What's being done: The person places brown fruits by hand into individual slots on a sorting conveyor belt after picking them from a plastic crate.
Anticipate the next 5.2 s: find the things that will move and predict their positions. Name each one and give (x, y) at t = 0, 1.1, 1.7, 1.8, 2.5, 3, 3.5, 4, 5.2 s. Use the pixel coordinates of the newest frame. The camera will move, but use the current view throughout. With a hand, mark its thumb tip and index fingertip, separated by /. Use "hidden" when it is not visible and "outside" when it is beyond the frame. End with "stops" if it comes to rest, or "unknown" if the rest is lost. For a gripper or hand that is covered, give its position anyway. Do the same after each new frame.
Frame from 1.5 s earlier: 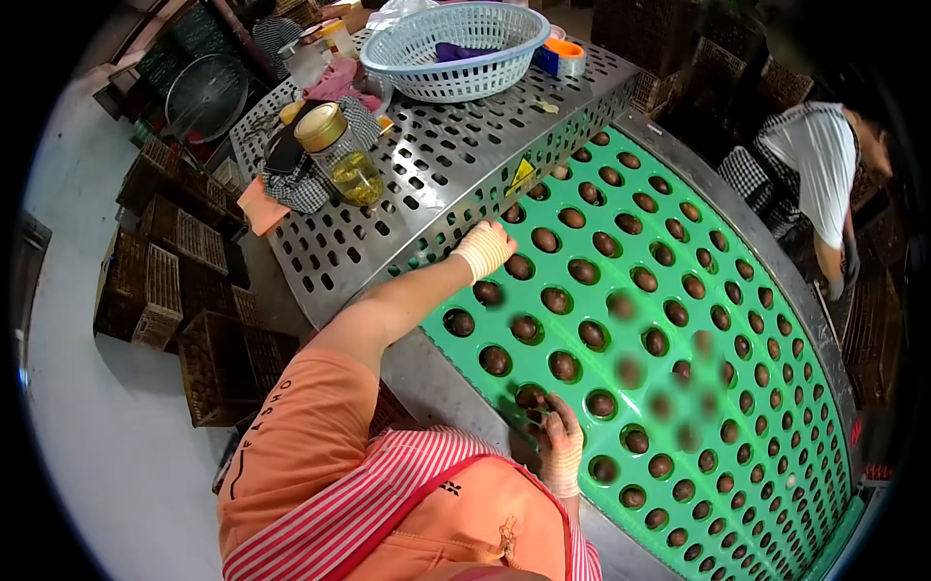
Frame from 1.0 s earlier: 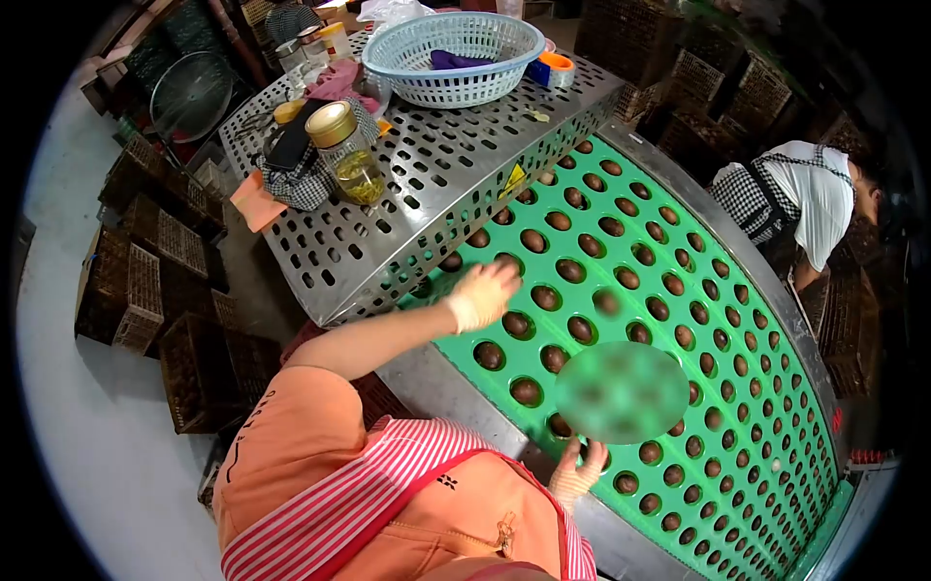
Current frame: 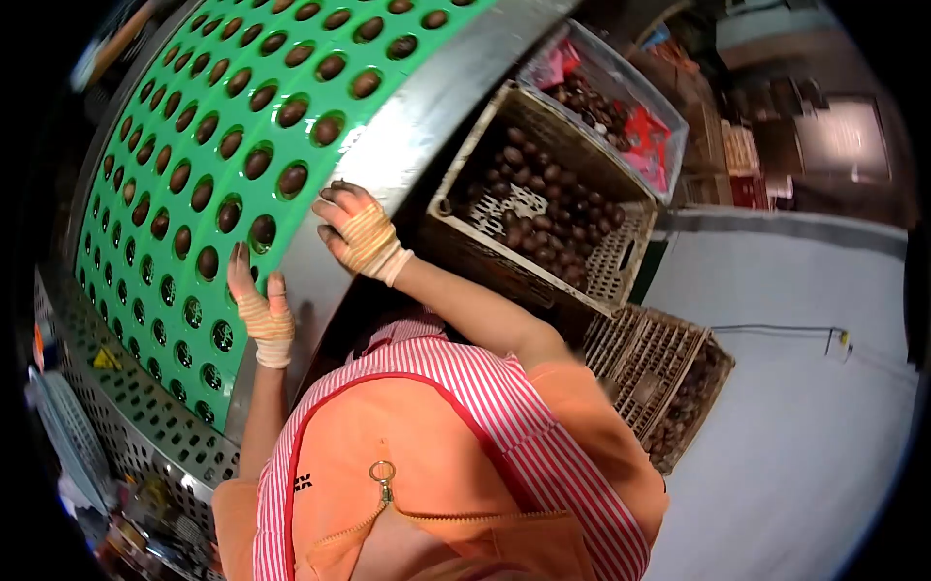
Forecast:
handful of brown fruits: hidden (527, 186) (523, 191) (520, 192) (529, 205) (543, 230) (248, 314) (229, 348) hidden
left hand: (275, 272)/(244, 244) (511, 203)/(502, 164) (506, 223)/(495, 167) (514, 224)/(496, 168) (541, 211)/(523, 185) (558, 253)/(539, 195) (275, 342)/(228, 289) (245, 364)/(226, 347) (277, 280)/(262, 252)
right hand: (324, 233)/(317, 206) (547, 187)/(553, 183) (547, 188)/(547, 188) (540, 187)/(537, 190) (539, 187)/(522, 191) (563, 205)/(532, 197) (242, 296)/(238, 276) (202, 326)/(200, 305) (261, 229)/(251, 213)

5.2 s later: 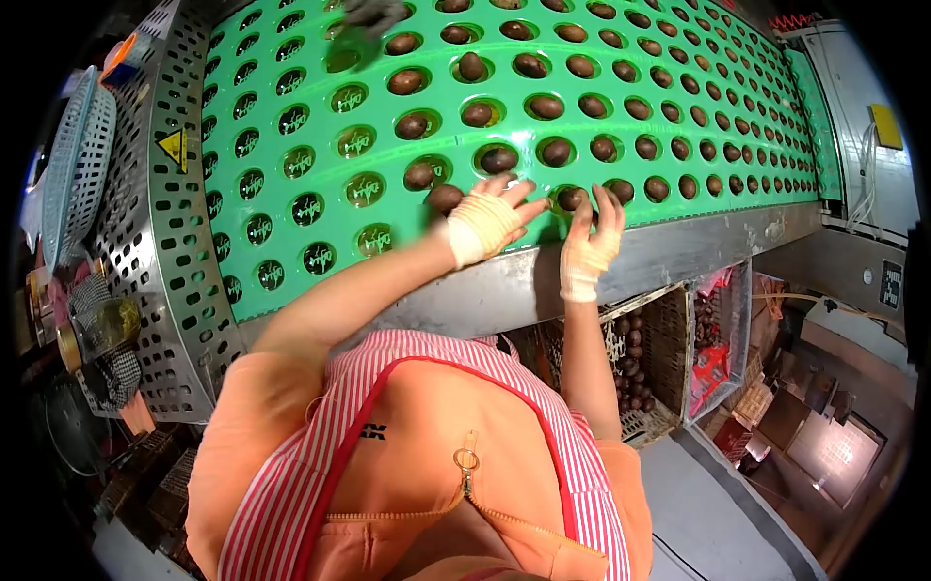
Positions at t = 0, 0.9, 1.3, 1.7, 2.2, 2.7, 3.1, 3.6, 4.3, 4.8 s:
handful of brown fruits: hidden hidden hidden hidden hidden hidden hidden (577, 362) (582, 354) (598, 353)
left hand: (519, 229)/(545, 202) (392, 195)/(389, 165) (409, 190)/(422, 179) (408, 133)/(410, 112) (417, 126)/(421, 115) (431, 132)/(422, 101) (438, 128)/(434, 91) (620, 343)/(613, 325) (607, 341)/(600, 319) (603, 373)/(613, 330)
right hand: (585, 202)/(597, 186) (563, 243)/(574, 220) (559, 218)/(575, 189) (535, 160)/(538, 123) (456, 89)/(440, 75) (467, 124)/(464, 113) (550, 312)/(563, 289) (612, 362)/(606, 361) (624, 363)/(598, 352) (632, 356)/(610, 341)

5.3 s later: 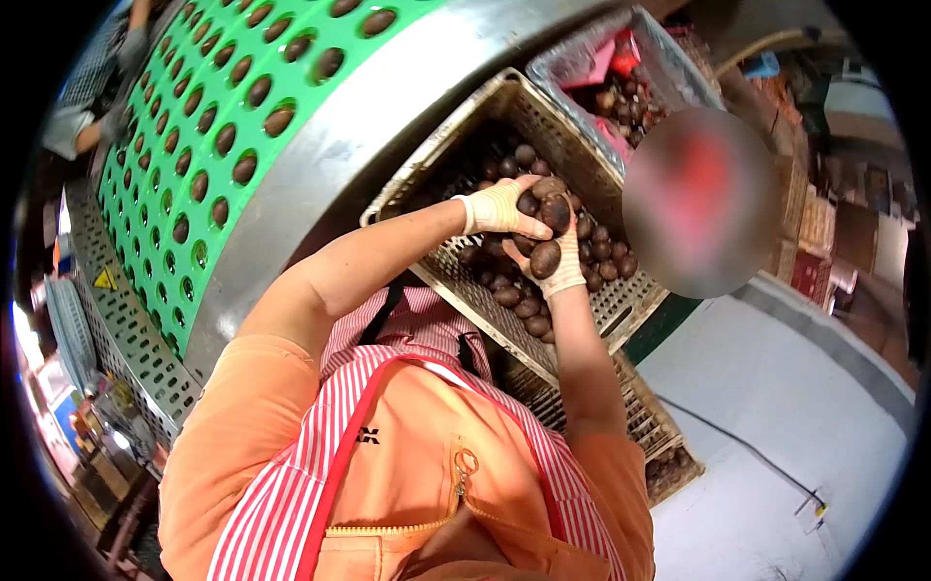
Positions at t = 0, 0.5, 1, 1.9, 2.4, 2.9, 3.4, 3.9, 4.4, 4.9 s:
handful of brown fruits: (544, 222) (248, 124) (148, 280) (134, 259) hidden hidden hidden hidden hidden hidden
left hand: (543, 235)/(543, 184) (222, 152)/(235, 89) (141, 286)/(136, 270) (128, 263)/(121, 260) (144, 216)/(135, 199) (163, 294)/(158, 285) (166, 295)/(161, 290) (134, 294)/(129, 287) (148, 229)/(143, 219) (163, 241)/(153, 232)
right hand: (569, 195)/(534, 193) (246, 72)/(250, 98) (120, 285)/(132, 275) (142, 195)/(127, 195) (166, 214)/(154, 203) (199, 203)/(185, 188) (208, 265)/(189, 264) (237, 249)/(221, 238) (234, 242)/(223, 227) (232, 250)/(218, 234)

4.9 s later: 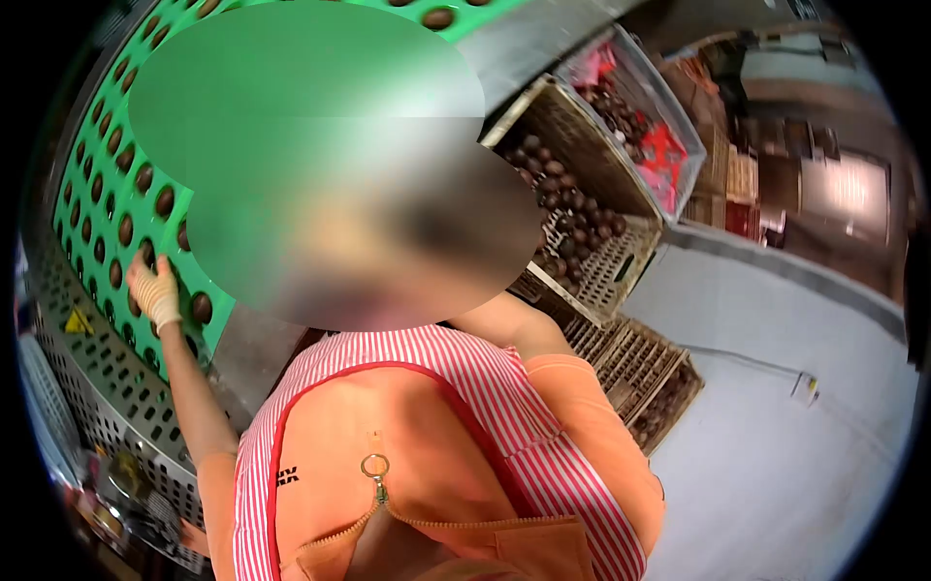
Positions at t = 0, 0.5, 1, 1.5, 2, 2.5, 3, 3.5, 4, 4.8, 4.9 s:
handful of brown fruits: hidden hidden hidden (537, 199) (531, 197) (583, 211) (591, 252) (482, 199) (288, 211) (369, 193) (453, 215)
handful of brown fruits: hidden hidden hidden hidden (500, 194) (432, 201) (327, 221) (194, 261) hidden hidden hidden
left hand: (158, 255)/(141, 246) (528, 182)/(539, 150) (496, 186)/(503, 175) (507, 194)/(508, 192) (488, 213)/(490, 207) (498, 222)/(492, 212) (505, 219)/(499, 205) (216, 264)/(183, 248) (69, 227)/(83, 220) (151, 93)/(138, 80) (229, 31)/(219, 4)
right hand: (303, 233)/(289, 213) (544, 197)/(555, 174) (526, 204)/(535, 184) (526, 212)/(536, 191) (524, 219)/(527, 193) (588, 197)/(586, 189) (618, 251)/(599, 230) (524, 200)/(481, 158) (309, 200)/(289, 181) (370, 194)/(342, 172) (471, 236)/(434, 193)

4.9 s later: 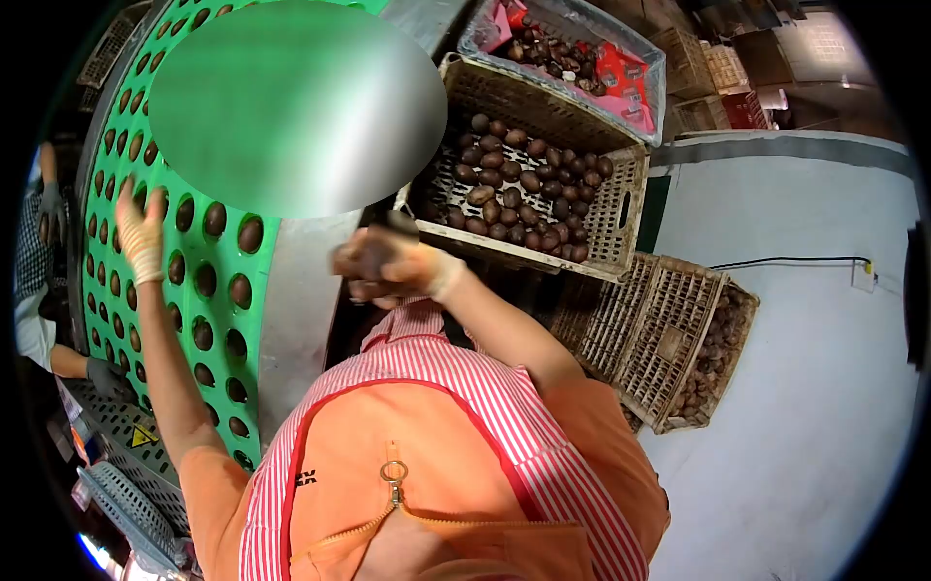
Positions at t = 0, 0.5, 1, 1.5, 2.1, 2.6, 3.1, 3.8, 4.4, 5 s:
handful of brown fruits: (370, 263) (626, 235) (620, 232) (508, 188) (190, 279) hidden hidden hidden hidden hidden
handful of brown fruits: hidden hidden (503, 157) (410, 259) (216, 350) hidden hidden hidden hidden hidden
left hand: (152, 189)/(132, 174) (497, 168)/(504, 146) (513, 171)/(505, 146) (395, 231)/(418, 200) (232, 351)/(209, 338) (182, 289)/(165, 274) (205, 280)/(193, 269) (254, 193)/(233, 174) (482, 215)/(508, 211) (501, 215)/(509, 185)
right hand: (390, 277)/(349, 250) (653, 253)/(634, 223) (650, 248)/(627, 217) (559, 166)/(498, 152) (209, 283)/(186, 291) (159, 219)/(166, 204) (217, 214)/(210, 203) (554, 196)/(565, 188) (544, 215)/(553, 186) (532, 216)/(535, 193)

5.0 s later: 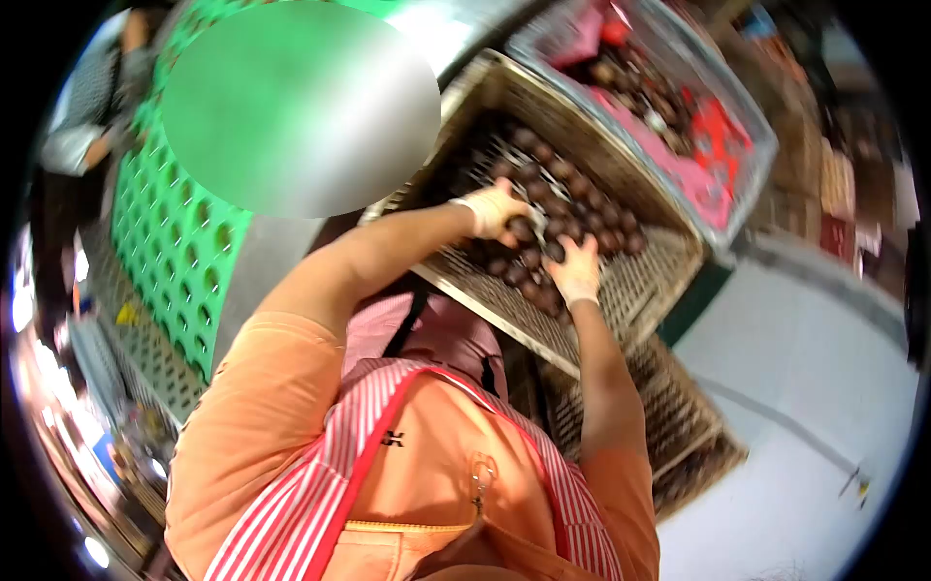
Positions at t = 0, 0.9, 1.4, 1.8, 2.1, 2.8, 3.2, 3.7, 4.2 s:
handful of brown fruits: (519, 228) (193, 286) hidden hidden hidden hidden hidden hidden hidden
handful of brown fruits: (561, 244) (502, 201) (437, 159) (176, 207) (183, 195) (177, 183) hidden hidden hidden
left hand: (506, 249)/(532, 219) (176, 265)/(183, 252) (154, 227)/(150, 206) (158, 243)/(143, 233) (165, 265)/(151, 252) (195, 260)/(197, 250) (180, 193)/(178, 180) (187, 177)/(170, 166) (371, 194)/(378, 148)
right hand: (545, 262)/(562, 238) (516, 239)/(532, 213) (420, 175)/(464, 131) (184, 223)/(167, 207) (190, 201)/(190, 203) (184, 178)/(169, 172) (172, 187)/(165, 175) (389, 252)/(385, 237) (557, 235)/(575, 202)

